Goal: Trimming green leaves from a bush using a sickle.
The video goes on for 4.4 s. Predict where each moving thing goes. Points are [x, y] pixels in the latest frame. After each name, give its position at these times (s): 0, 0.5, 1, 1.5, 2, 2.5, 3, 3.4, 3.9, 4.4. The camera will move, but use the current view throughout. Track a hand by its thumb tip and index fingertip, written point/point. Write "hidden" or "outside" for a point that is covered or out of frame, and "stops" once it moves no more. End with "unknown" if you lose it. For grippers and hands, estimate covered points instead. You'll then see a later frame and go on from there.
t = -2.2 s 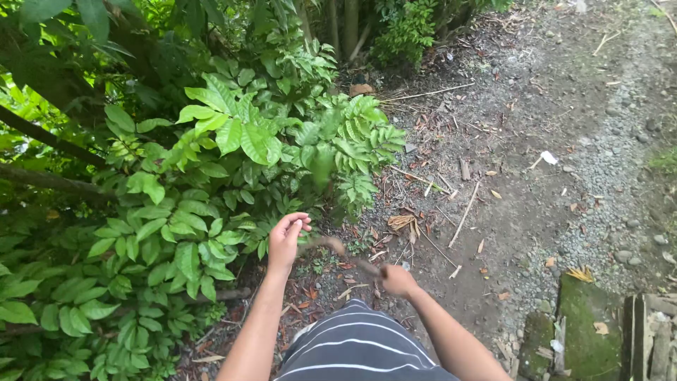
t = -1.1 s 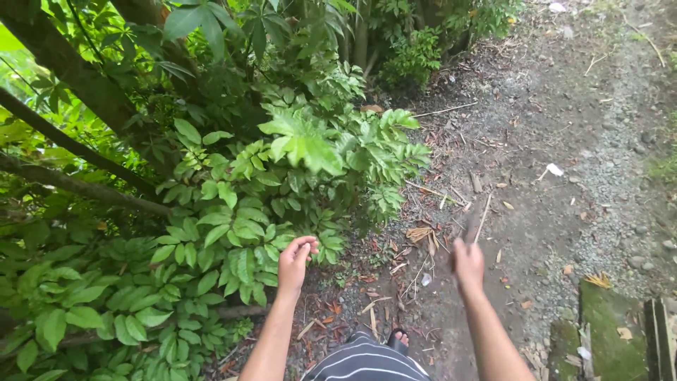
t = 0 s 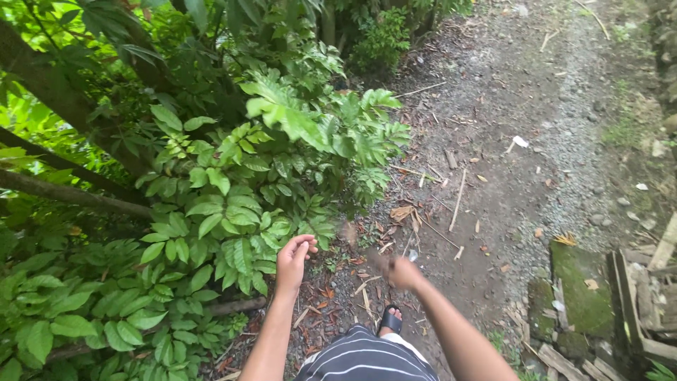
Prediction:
sickle with wooden handle: [364, 249] [462, 160] [443, 202] [402, 244] [488, 180] [452, 185] [391, 247] [505, 157] [432, 208] [385, 257]
left hand: [306, 244]/[312, 238] [316, 237]/[322, 231] [334, 223]/[339, 218] [357, 214]/[363, 208] [370, 203]/[375, 197] [377, 208]/[380, 203] [372, 197]/[377, 192] [352, 196]/[358, 192] [336, 195]/[342, 191] [348, 205]/[355, 201]
right hand: [383, 268]/[390, 271] [437, 202]/[438, 207] [452, 234]/[452, 238] [434, 263]/[432, 268] [468, 201]/[469, 207] [468, 219]/[471, 224] [417, 263]/[418, 261] [476, 198]/[477, 204] [441, 243]/[444, 248] [403, 291]/[408, 288]

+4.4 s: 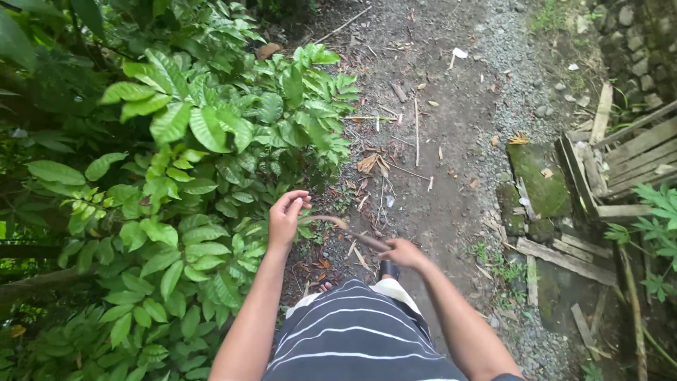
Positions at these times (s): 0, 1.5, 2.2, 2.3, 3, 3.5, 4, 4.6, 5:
sickle with wooden handle: [352, 232] [361, 205] [343, 246] [333, 208] [295, 286] [257, 265] [263, 218] [293, 155] [298, 270]
left hand: [300, 200]/[306, 193] [301, 226]/[303, 218] [275, 286]/[275, 277] [263, 308]/[264, 298] [245, 380]/[243, 368] outside/[240, 371] [234, 380]/[235, 367] [226, 379]/[226, 367] [217, 354]/[218, 341]
right hand: [379, 258]/[383, 251] [397, 218]/[397, 218] [385, 241]/[383, 237] [375, 222]/[375, 219] [334, 284]/[339, 277] [299, 270]/[302, 257] [293, 253]/[300, 257] [311, 206]/[315, 211] [340, 284]/[344, 280]

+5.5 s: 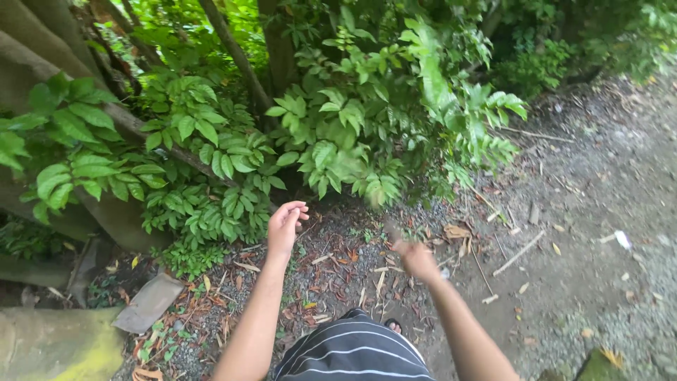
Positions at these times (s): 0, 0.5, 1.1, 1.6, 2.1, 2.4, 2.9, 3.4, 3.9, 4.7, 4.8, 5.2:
sickle with wooden handle: [385, 214] [507, 125] [494, 132] [412, 208] [410, 202] [500, 151] [384, 239] [508, 215] [502, 225] [520, 194] [518, 193] [411, 218]
left hand: [298, 209]/[304, 204] [319, 216]/[323, 210] [344, 224]/[347, 217] [365, 219]/[369, 212] [371, 210]/[375, 204] [360, 201]/[365, 196] [355, 185]/[361, 181] [362, 188]/[369, 186] [355, 195]/[361, 193] [361, 191]/[369, 189] [365, 193]/[371, 190] [374, 183]/[380, 180]
right hand: [396, 242]/[404, 260] [465, 186]/[459, 195] [470, 189]/[468, 196] [446, 239]/[443, 241] [436, 224]/[435, 227] [489, 194]/[486, 201] [418, 263]/[415, 263] [482, 222]/[479, 226] [472, 250]/[471, 253] [478, 228]/[476, 231] [479, 223]/[476, 225] [440, 256]/[435, 252]

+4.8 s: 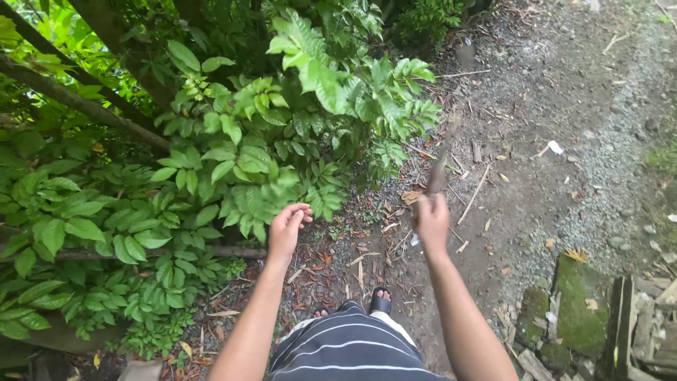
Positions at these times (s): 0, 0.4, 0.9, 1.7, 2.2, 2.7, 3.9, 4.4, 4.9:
sickle with wooden handle: [443, 153] [359, 214] [374, 178] [365, 151] [359, 105] [389, 91] [321, 125] [361, 185] [476, 150]
left hand: [301, 212]/[307, 206] [305, 200]/[311, 194] [316, 210]/[319, 202] [376, 201]/[375, 194] [373, 136]/[372, 149] [380, 131]/[365, 137] [319, 156]/[321, 170] [358, 214]/[368, 225] [335, 193]/[342, 189]
right hand: [419, 197]/[419, 199] [399, 240]/[394, 238] [404, 212]/[405, 212] [396, 197]/[391, 196] [393, 192]/[397, 178] [246, 347]/[252, 334] [346, 208]/[344, 205] [347, 237]/[345, 222] [435, 191]/[441, 184]

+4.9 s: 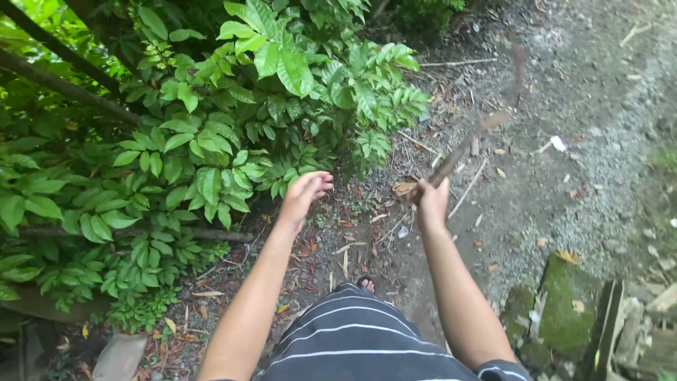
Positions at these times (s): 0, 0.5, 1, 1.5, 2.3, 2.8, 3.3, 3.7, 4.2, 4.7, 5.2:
sickle with wooden handle: [468, 142] [424, 192] [380, 206] [490, 193] [426, 224] [438, 219] [462, 220] [526, 218] [557, 223] [582, 167] [608, 139]
left hand: [317, 178]/[326, 174] [323, 172]/[329, 165] [334, 165]/[341, 159] [329, 162]/[338, 158] [349, 165]/[359, 165] [337, 163]/[347, 162] [343, 153]/[352, 152] [414, 157]/[423, 158] [458, 156]/[465, 158] [482, 114]/[488, 117] [496, 93]/[501, 94]
right hand: [421, 181]/[429, 174] [427, 214]/[426, 215] [399, 230]/[403, 230] [472, 195]/[469, 202] [406, 228]/[411, 232] [411, 234]/[416, 235] [437, 243]/[434, 250] [504, 251]/[489, 247] [533, 252]/[518, 248] [552, 192]/[540, 190] [582, 162]/[571, 161]

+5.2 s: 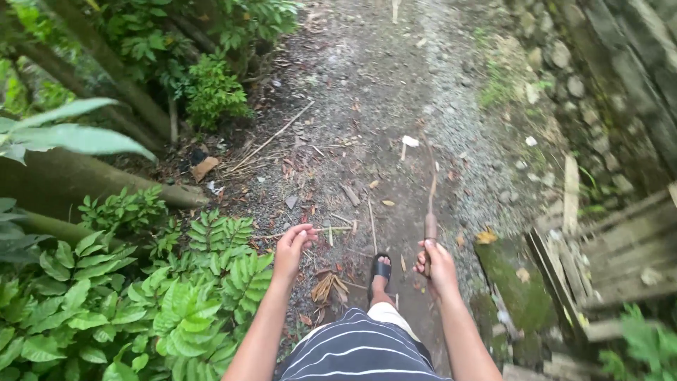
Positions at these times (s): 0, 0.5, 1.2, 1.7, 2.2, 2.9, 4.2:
sickle with wooden handle: [431, 206] [421, 95] [357, 50] [309, 37] outside outside [293, 64]
left hand: [303, 232]/[310, 227] [323, 142]/[325, 135] [276, 95]/[279, 91] [234, 65]/[237, 62] [230, 46]/[230, 44] [238, 38]/[237, 38] [224, 15]/[227, 13]
right hand: [428, 243]/[419, 245] [426, 129]/[425, 137] [360, 79]/[362, 86] [318, 60]/[318, 67] outside outside [313, 64]/[317, 68]

